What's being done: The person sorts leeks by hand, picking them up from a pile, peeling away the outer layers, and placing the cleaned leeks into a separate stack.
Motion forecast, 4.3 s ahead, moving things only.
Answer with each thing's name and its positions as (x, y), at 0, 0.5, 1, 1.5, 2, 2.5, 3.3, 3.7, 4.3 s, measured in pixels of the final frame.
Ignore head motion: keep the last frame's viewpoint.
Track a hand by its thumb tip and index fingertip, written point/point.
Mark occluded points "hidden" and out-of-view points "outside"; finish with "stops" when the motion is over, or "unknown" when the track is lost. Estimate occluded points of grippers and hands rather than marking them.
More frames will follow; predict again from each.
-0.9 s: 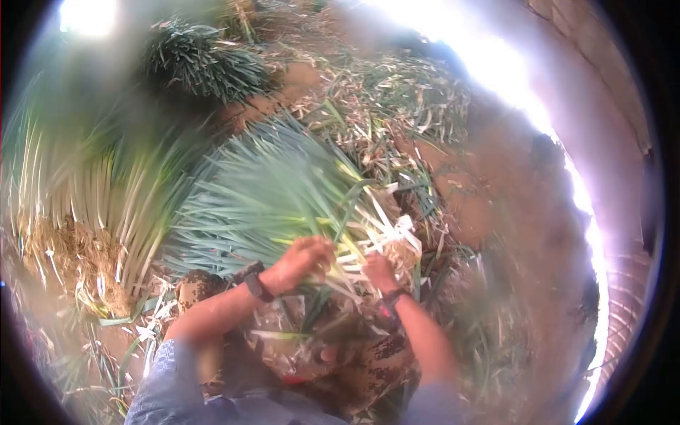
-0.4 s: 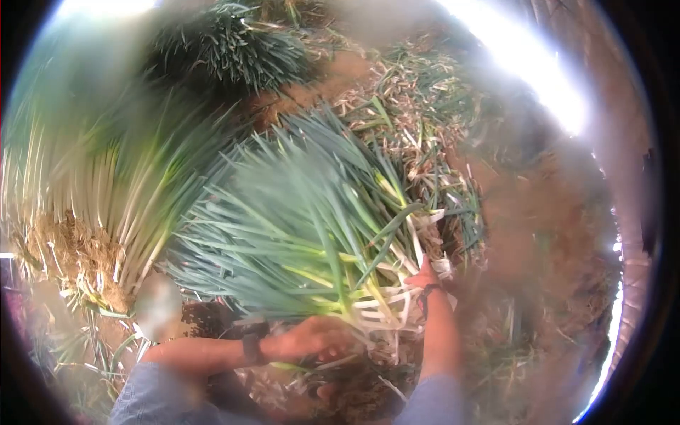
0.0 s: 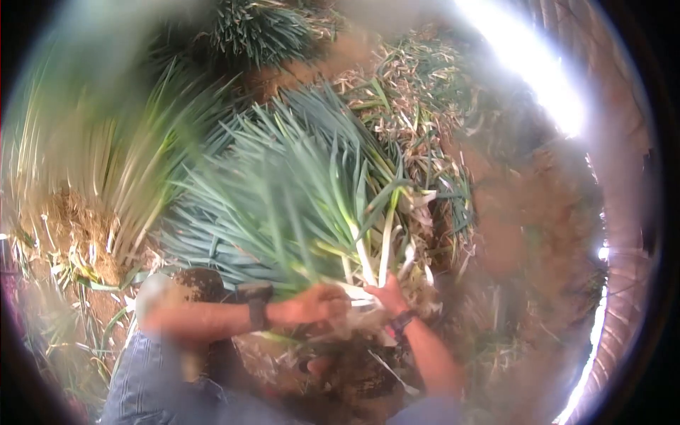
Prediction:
bunch of leeks: (345, 244) (353, 251) (317, 264) (304, 282) (275, 274) (279, 270) (265, 243) (262, 245) (248, 259)
left hand: (347, 305)/(347, 311) (343, 279)/(345, 270) (300, 275)/(307, 286) (301, 292)/(305, 297) (281, 285)/(287, 282) (282, 308)/(294, 309) (268, 262)/(273, 265) (275, 253)/(282, 256) (267, 278)/(269, 271)
right hand: (367, 288)/(373, 273) (360, 321)/(365, 301) (292, 360)/(308, 339) (310, 350)/(318, 338) (280, 357)/(278, 341) (283, 356)/(280, 344) (259, 424)/(258, 416) (373, 403)/(391, 382) (247, 375)/(240, 371)

